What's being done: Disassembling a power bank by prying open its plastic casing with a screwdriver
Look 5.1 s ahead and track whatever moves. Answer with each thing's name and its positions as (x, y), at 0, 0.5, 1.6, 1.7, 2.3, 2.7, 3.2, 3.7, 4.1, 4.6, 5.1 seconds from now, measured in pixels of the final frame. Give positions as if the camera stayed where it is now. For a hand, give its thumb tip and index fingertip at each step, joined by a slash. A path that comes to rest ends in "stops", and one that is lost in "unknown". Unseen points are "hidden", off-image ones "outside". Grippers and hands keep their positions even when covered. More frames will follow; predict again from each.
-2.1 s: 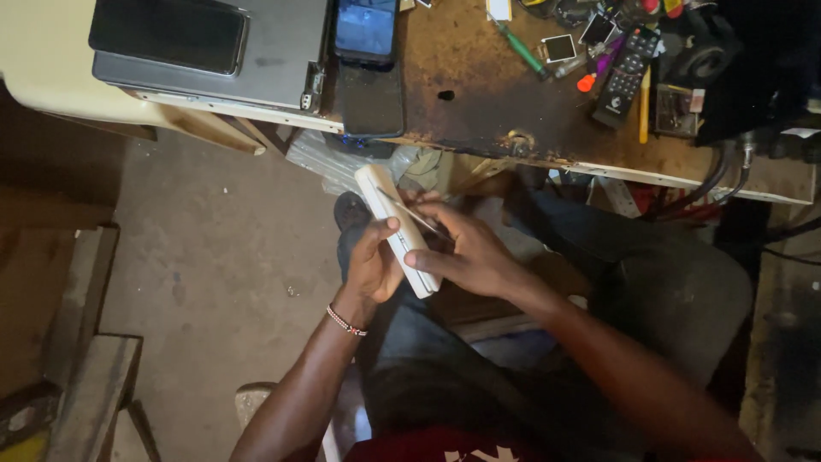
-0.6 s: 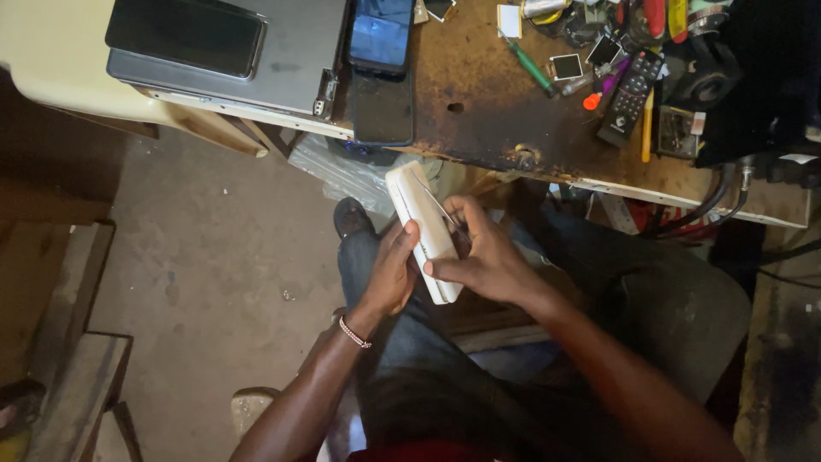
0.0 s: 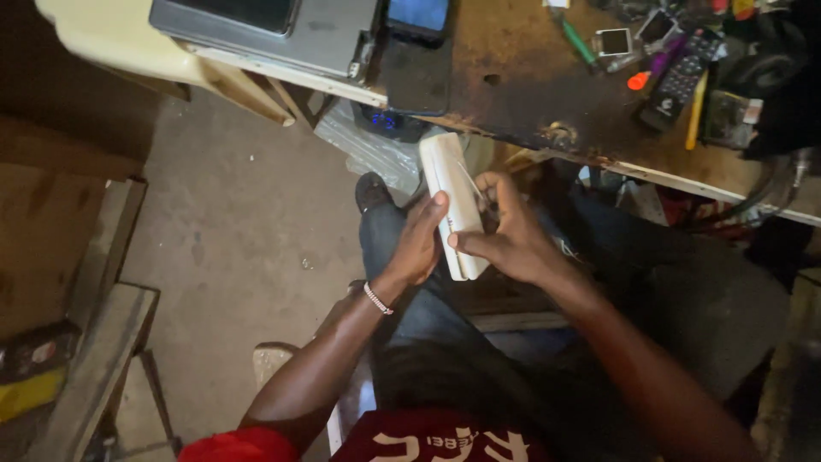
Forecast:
white power bank: (454, 207) (456, 210) (449, 210) (449, 211) (452, 216) (447, 212) (446, 217) (445, 218) (445, 216) (429, 237) (419, 257)
thin metal prying tool: (481, 196) (480, 197) (477, 201) (477, 201) (477, 202) (473, 196) (468, 195) (467, 194) (465, 195) (576, 173) (614, 215)
left hand: (442, 195)/(463, 183) (449, 201)/(465, 182) (433, 203)/(458, 187) (433, 203)/(456, 189) (436, 207)/(463, 196) (433, 201)/(457, 189) (431, 206)/(456, 195) (429, 211)/(456, 192) (428, 209)/(451, 198) (390, 195)/(475, 212) (381, 215)/(463, 250)
right hand: (453, 244)/(473, 191) (448, 243)/(475, 191) (449, 247)/(474, 193) (448, 247)/(474, 194) (447, 251)/(474, 197) (437, 251)/(470, 180) (436, 249)/(468, 185) (437, 253)/(468, 189) (431, 258)/(464, 189) (549, 202)/(519, 208) (554, 217)/(541, 195)

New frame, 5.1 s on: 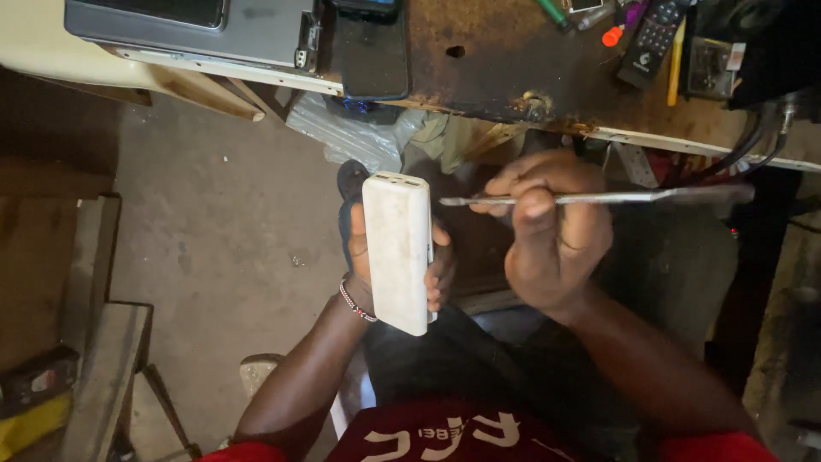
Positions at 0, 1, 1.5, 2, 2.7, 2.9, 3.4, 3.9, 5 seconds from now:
white power bank: (398, 253) (441, 281) (450, 284) (453, 287) (451, 287) (451, 286) (453, 286) (456, 279) (460, 252)
thin metal prying tool: (594, 198) (567, 131) (500, 162) (489, 170) (605, 151) (624, 154) (621, 158) (632, 164) (563, 116)
left hand: (353, 213)/(443, 241) (396, 273)/(482, 265) (413, 293)/(463, 301) (410, 280)/(469, 290) (408, 285)/(487, 281) (407, 284)/(488, 277) (412, 287)/(487, 281) (421, 286)/(486, 269) (483, 261)/(491, 216)
right hand: (527, 208)/(514, 180) (560, 152)/(538, 164) (507, 145)/(485, 184) (493, 154)/(475, 193) (565, 191)/(528, 193) (577, 198)/(551, 193) (572, 196)/(537, 199) (583, 203)/(551, 194) (541, 160)/(509, 172)

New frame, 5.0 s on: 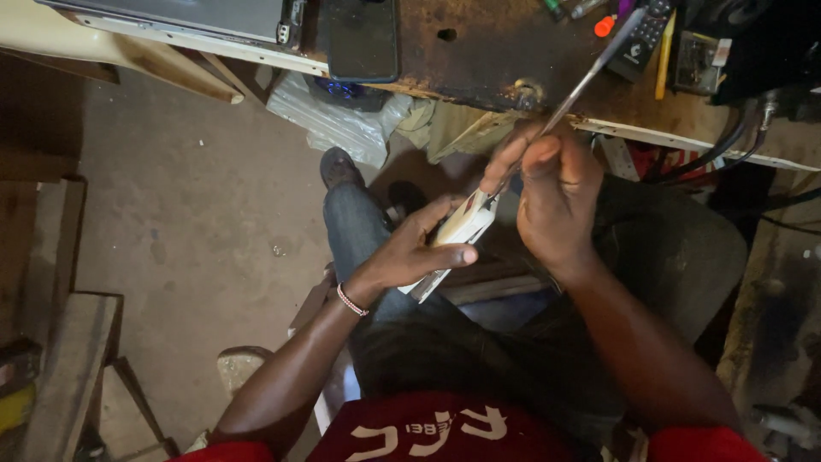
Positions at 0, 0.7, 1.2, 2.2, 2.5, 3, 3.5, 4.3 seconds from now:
thin metal prying tool: (564, 105) (568, 111) (578, 121) (517, 138) (499, 97) (527, 84) (595, 95) (595, 90)
left hand: (474, 253)/(482, 207) (459, 232)/(474, 206) (461, 227)/(472, 208) (465, 216)/(475, 204) (469, 226)/(476, 215) (466, 223)/(482, 199) (452, 215)/(473, 190) (454, 242)/(482, 213)
right hand: (542, 151)/(505, 163) (556, 132)/(517, 146) (553, 149)/(511, 163) (508, 145)/(490, 166) (493, 142)/(485, 152) (501, 120)/(486, 155) (526, 124)/(512, 151) (544, 120)/(525, 153)

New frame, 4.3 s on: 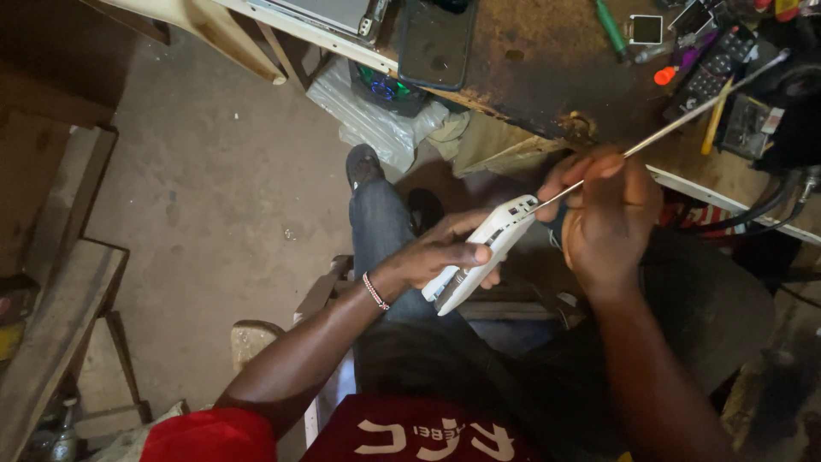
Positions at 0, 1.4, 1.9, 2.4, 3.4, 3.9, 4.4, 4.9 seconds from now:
white power bank: (480, 254) (440, 201) (438, 200) (425, 231) (260, 391) (274, 365) (281, 304) (289, 390)
thin metal prying tool: (654, 136) (548, 96) outside outside outside stops
left hand: (487, 258)/(514, 234) (418, 165)/(467, 165) (424, 165)/(464, 187) (406, 200)/(446, 209) (180, 405)/(211, 339) (204, 370)/(257, 304) (216, 290)/(281, 242) (234, 386)/(280, 336)
right hand: (605, 155)/(576, 183) (543, 104)/(544, 89) outside outside (340, 443)/(281, 337) (339, 433)/(275, 316) (306, 389)/(259, 278) (314, 458)/(285, 349)

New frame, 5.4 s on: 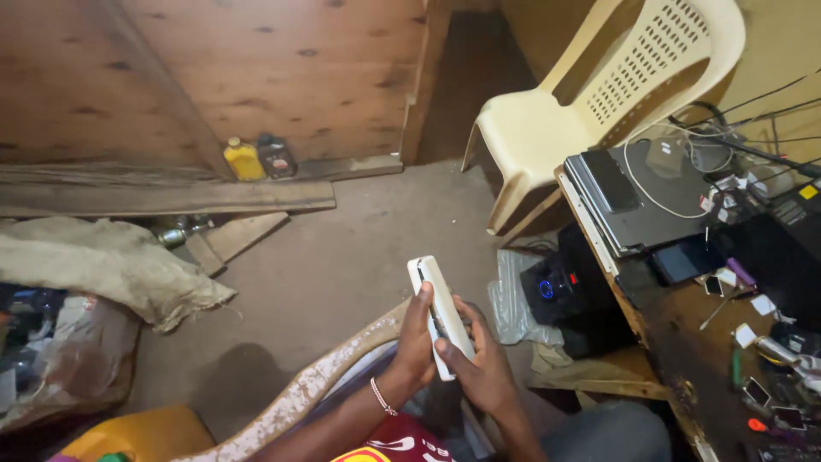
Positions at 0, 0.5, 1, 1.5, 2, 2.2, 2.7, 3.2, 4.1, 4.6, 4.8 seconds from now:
white power bank: (440, 317) (409, 314) (366, 295) (388, 285) (447, 284) (496, 251) (629, 171) (617, 29) (550, 15) (628, 50) (635, 87)
left hand: (425, 286)/(450, 295) (392, 281)/(426, 298) (347, 267)/(385, 280) (373, 257)/(404, 270) (431, 254)/(452, 265) (481, 229)/(492, 238) (609, 133)/(618, 146) (570, 5)/(595, 27) outside/(539, 11) (588, 19)/(610, 31) (590, 65)/(603, 80)
right hand: (439, 344)/(454, 300) (402, 347)/(420, 296) (360, 329)/(380, 280) (384, 313)/(397, 271) (447, 310)/(455, 271) (503, 280)/(503, 246) (649, 203)/(631, 161) (675, 55)/(624, 9) (583, 36)/(555, 8) (684, 76)/(629, 39) (703, 109)/(634, 66)

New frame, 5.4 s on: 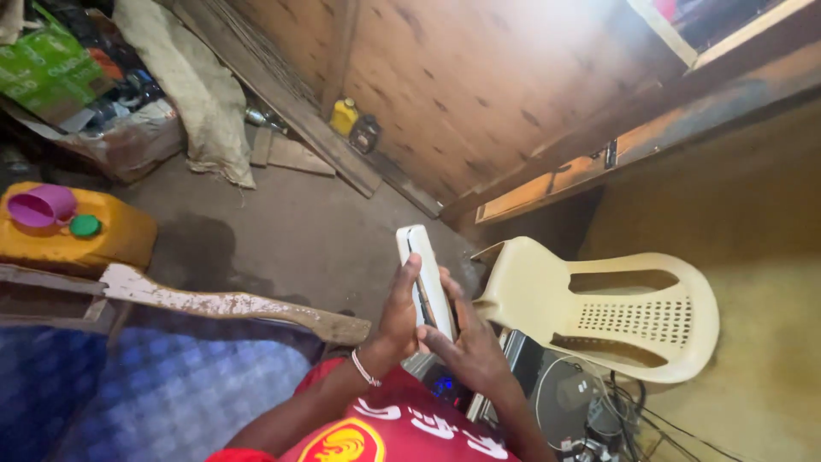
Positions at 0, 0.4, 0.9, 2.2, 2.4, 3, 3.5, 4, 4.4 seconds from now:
white power bank: (426, 285) (410, 248) (363, 244) (389, 244) (390, 241) (365, 249) (376, 250) (382, 252) (370, 249)
left hand: (411, 256)/(436, 270) (400, 221)/(426, 237) (347, 219)/(373, 220) (367, 216)/(406, 235) (369, 210)/(411, 232) (337, 219)/(380, 221) (349, 221)/(397, 229) (355, 220)/(402, 231) (341, 221)/(395, 238)
right hand: (419, 329)/(438, 273) (399, 283)/(422, 236) (357, 289)/(377, 230) (394, 271)/(401, 239) (401, 268)/(408, 240) (389, 269)/(393, 240) (403, 270)/(401, 245) (410, 273)/(408, 249) (400, 274)/(398, 248)

